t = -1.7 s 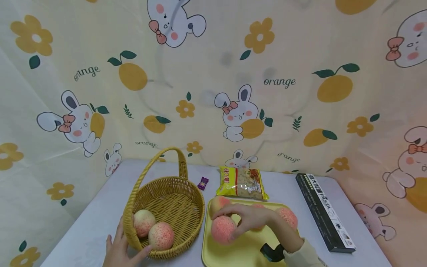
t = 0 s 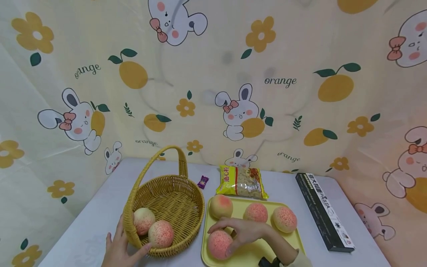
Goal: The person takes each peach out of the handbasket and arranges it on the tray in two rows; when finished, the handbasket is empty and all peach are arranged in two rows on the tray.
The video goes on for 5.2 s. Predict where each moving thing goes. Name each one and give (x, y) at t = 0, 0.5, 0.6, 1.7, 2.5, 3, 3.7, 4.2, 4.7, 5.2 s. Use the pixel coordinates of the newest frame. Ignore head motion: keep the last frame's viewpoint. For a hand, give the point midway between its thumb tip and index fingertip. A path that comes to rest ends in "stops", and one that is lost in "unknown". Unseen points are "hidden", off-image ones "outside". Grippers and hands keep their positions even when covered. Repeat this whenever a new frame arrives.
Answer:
right hand: (221, 242) (216, 224) (213, 223) (168, 222) (162, 227) (162, 227) (163, 230) (162, 232) stops

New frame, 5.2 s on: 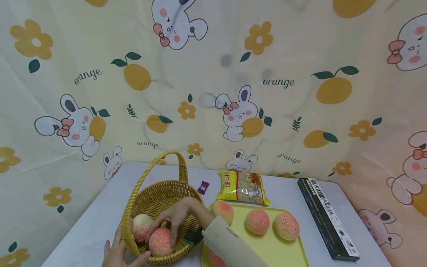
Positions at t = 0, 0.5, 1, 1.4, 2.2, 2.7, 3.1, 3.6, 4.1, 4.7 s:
speckled pink and yellow peach: (161, 243) (171, 237) (190, 227) (220, 226) (262, 252) stops
right hand: (163, 241) (172, 234) (192, 225) (222, 224) (265, 248) (263, 253) (266, 254) (265, 253) (261, 233) (195, 215)

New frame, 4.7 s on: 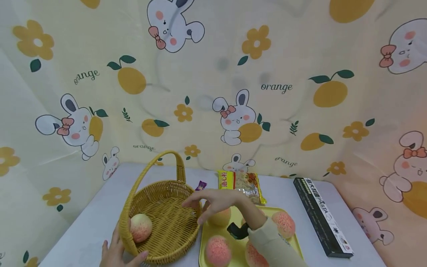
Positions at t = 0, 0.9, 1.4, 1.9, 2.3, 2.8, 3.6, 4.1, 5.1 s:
speckled pink and yellow peach: (140, 228) (140, 228) (145, 222) (143, 222) (143, 226) (147, 229) (172, 196) (218, 192) (294, 229)
right hand: (193, 214) (140, 226) (148, 216) (145, 220) (145, 225) (148, 229) (172, 199) (219, 194) (293, 228)

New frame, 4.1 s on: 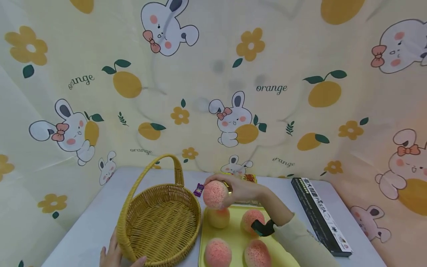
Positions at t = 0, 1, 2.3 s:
speckled pink and yellow peach: (216, 194) (292, 229) (290, 258)
right hand: (216, 196) (291, 228) (287, 255)

